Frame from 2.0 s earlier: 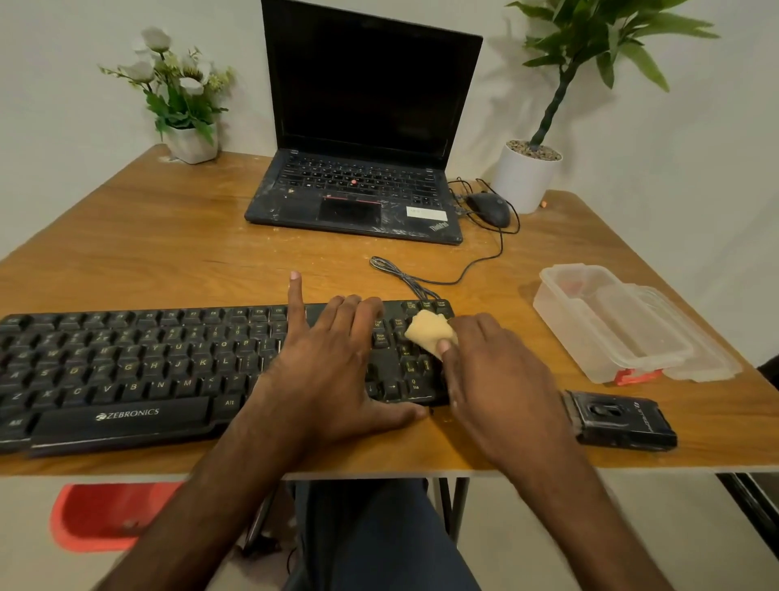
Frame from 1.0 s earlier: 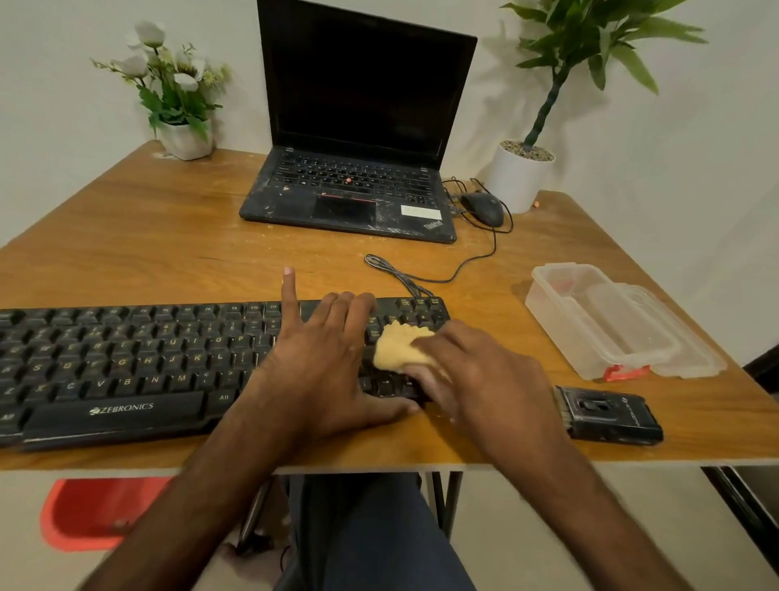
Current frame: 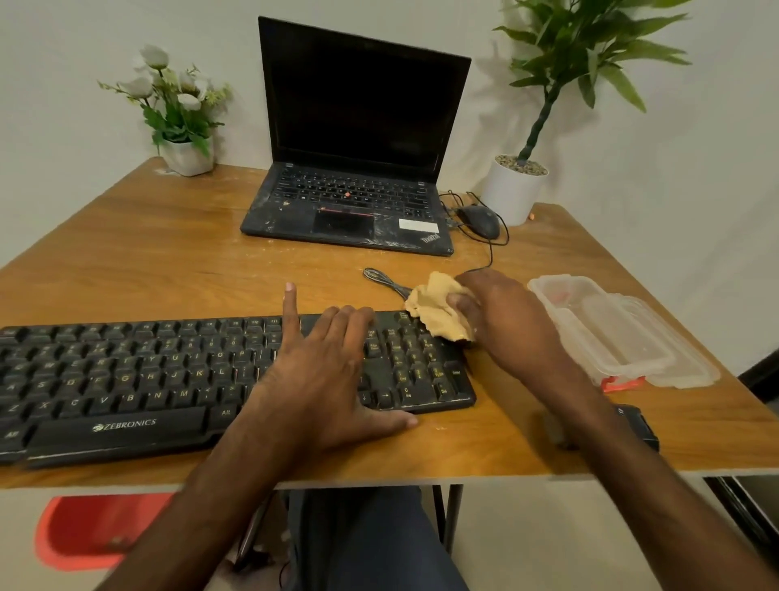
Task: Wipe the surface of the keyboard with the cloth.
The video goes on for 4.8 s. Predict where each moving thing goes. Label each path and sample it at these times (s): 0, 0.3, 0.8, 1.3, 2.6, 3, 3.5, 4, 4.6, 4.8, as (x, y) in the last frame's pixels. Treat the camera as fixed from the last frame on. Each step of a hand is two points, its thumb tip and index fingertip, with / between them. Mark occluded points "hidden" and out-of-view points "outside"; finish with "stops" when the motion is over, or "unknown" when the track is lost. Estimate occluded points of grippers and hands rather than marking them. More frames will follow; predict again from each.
yellow cleaning cloth: (439, 307) (411, 353) (405, 344) (402, 321) (320, 319) (310, 325) (336, 354) (359, 363) (417, 389) (350, 356)
left hand: (422, 413)/(372, 307) (420, 412)/(372, 308) (421, 412)/(372, 300) (423, 415)/(374, 294) (325, 440)/(298, 285) (326, 441)/(301, 288) (330, 443)/(305, 292) (330, 443)/(307, 294) stops
right hand: (452, 287)/(451, 271) (414, 354)/(403, 322) (424, 354)/(394, 323) (421, 319)/(390, 297) (331, 319)/(312, 304) (325, 324)/(300, 308) (367, 352)/(330, 350) (390, 367)/(334, 348) (423, 365)/(393, 360) (378, 357)/(333, 316)

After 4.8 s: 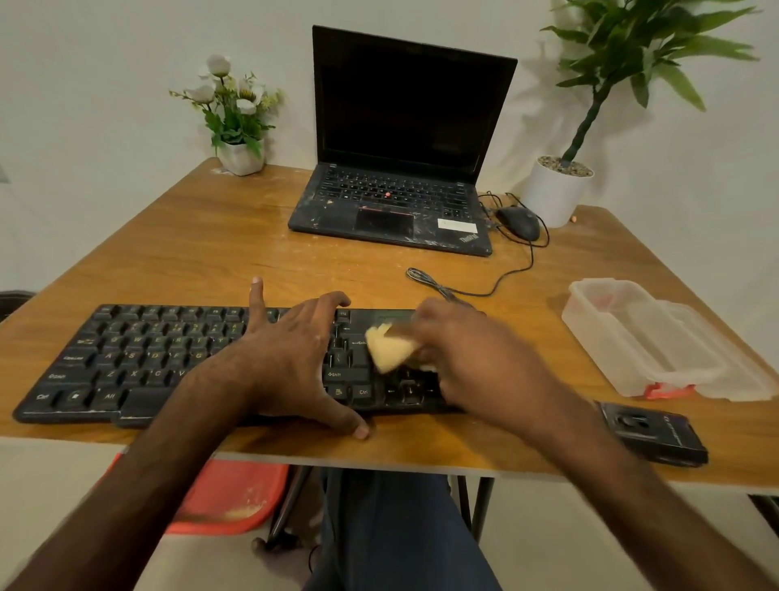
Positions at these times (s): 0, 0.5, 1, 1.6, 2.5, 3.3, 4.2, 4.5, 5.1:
yellow cleaning cloth: (392, 347) (413, 344) (381, 366) (394, 373) (476, 376) (448, 320) (427, 317) (424, 317) (403, 326)
left hand: (370, 428)/(351, 292) (371, 426)/(351, 294) (385, 428)/(379, 293) (382, 431)/(378, 299) (380, 433)/(379, 299) (377, 436)/(378, 297) (373, 435)/(368, 297) stops
right hand: (419, 350)/(377, 308) (427, 345)/(388, 296) (394, 378)/(366, 328) (400, 385)/(365, 342) (494, 440)/(475, 386) (462, 310)/(447, 286) (431, 308)/(418, 284) (438, 308)/(426, 291) (422, 334)/(402, 298)

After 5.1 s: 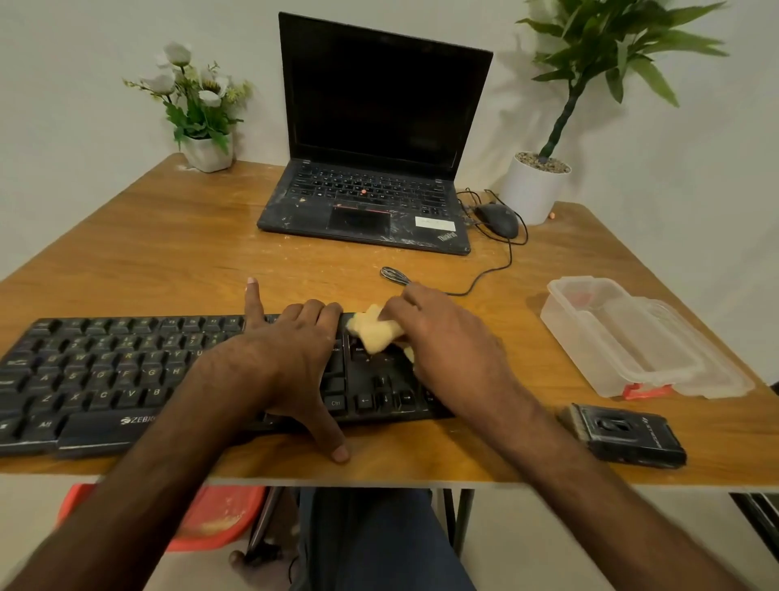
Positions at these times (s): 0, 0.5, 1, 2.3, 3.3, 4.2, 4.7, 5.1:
yellow cleaning cloth: (376, 330) (424, 309) (425, 354) (477, 335) (467, 392) (376, 399) (387, 370) (374, 342)
left hand: (344, 448)/(340, 301) (346, 449)/(338, 299) (411, 423)/(385, 291) (409, 420)/(380, 305) (366, 446)/(375, 302) (333, 439)/(331, 302) stops
right hand: (396, 339)/(375, 301) (442, 313)/(420, 287) (438, 360)/(403, 331) (488, 347)/(458, 312) (494, 433)/(460, 391) (399, 424)/(354, 381) (403, 363)/(359, 338) (384, 354)/(359, 317)

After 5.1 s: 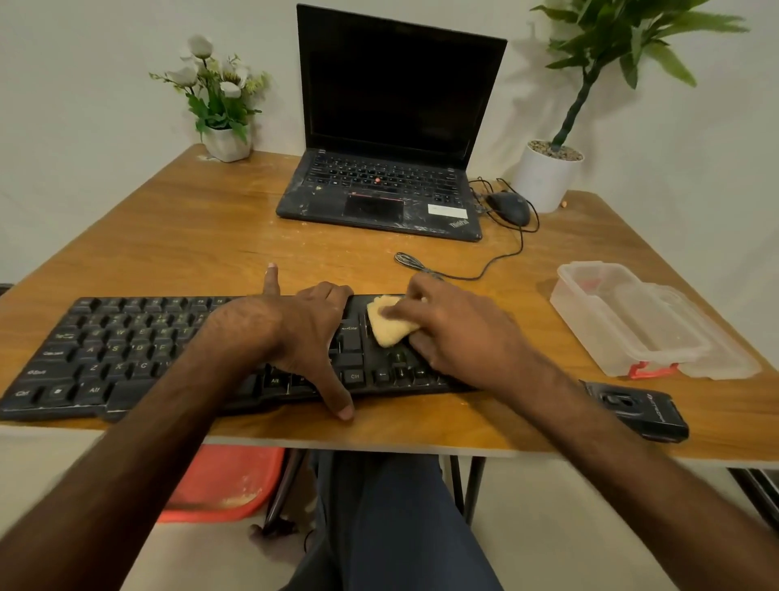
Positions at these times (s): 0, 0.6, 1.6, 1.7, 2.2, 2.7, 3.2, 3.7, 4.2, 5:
yellow cleaning cloth: (389, 320) (410, 280) (362, 298) (365, 296) (369, 305) (411, 307) (388, 325) (400, 346) (415, 312) (408, 312)
black Zebronics keyboard: (262, 350) (264, 349) (265, 350) (264, 349) (261, 349) (260, 351) (261, 350) (265, 349) (263, 349) (281, 344)
left hand: (353, 406)/(350, 285) (354, 404)/(351, 284) (357, 403)/(355, 270) (356, 404)/(352, 270) (352, 406)/(347, 279) (351, 410)/(345, 287) (350, 409)/(344, 287) (351, 407)/(346, 286) (352, 407)/(348, 284) (366, 397)/(364, 276)
right hand: (399, 331)/(375, 297) (413, 281)/(398, 259) (371, 297)/(347, 283) (378, 291)/(348, 280) (390, 297)/(359, 281) (424, 308)/(405, 279) (405, 338)/(381, 305) (420, 370)/(392, 343) (431, 323)/(403, 287) (404, 319)/(406, 284)

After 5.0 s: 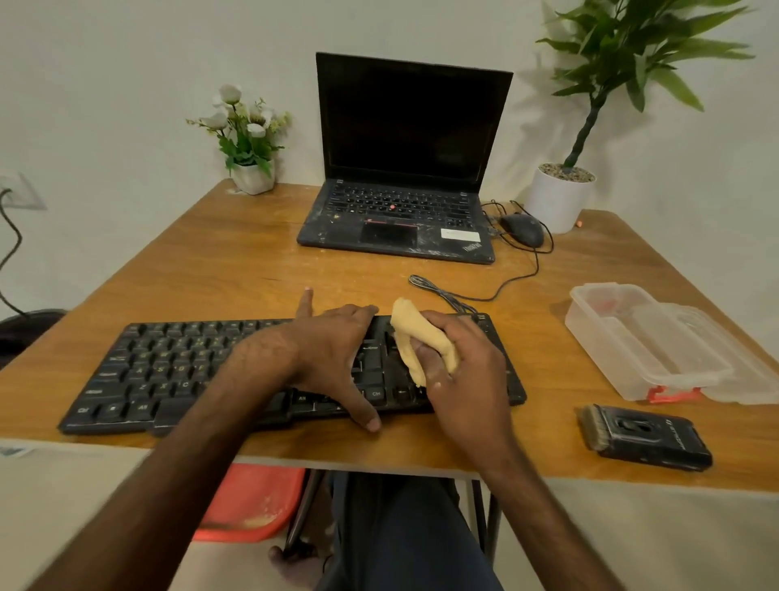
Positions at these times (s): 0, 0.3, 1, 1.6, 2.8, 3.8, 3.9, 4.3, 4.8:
yellow cleaning cloth: (420, 338) (440, 318) (417, 329) (387, 284) (361, 295) (337, 305) (351, 307) (330, 303) (342, 302)
black Zebronics keyboard: (299, 368) (333, 353) (343, 345) stops
left hand: (380, 421)/(379, 301) (406, 391)/(389, 291) (331, 372)/(309, 324) (371, 341)/(335, 330) (359, 341)/(332, 325) (358, 342)/(332, 336) stops
right hand: (417, 344)/(418, 310) (440, 322)/(437, 296) (438, 357)/(425, 315) (400, 295)/(389, 259) (368, 293)/(346, 278) (355, 313)/(324, 291) (374, 303)/(341, 289) (357, 299)/(322, 289) (360, 294)/(331, 279)

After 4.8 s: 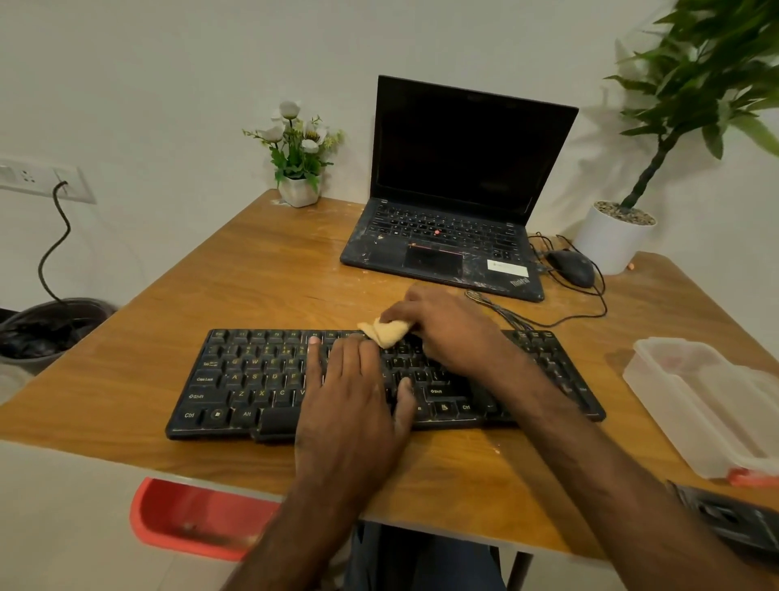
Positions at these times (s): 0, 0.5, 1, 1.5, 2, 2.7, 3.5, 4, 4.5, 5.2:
yellow cleaning cloth: (386, 330) (377, 333) (397, 345) (393, 332) (422, 312) (395, 319) (409, 318) (399, 316) (395, 341) (436, 369)
right hand: (405, 324)/(377, 305) (402, 332)/(369, 310) (416, 340)/(379, 329) (411, 328)/(375, 316) (445, 308)/(407, 300) (416, 317)/(381, 308) (429, 316)/(400, 297) (416, 317)/(387, 295) (417, 334)/(381, 321) (453, 384)/(421, 338)

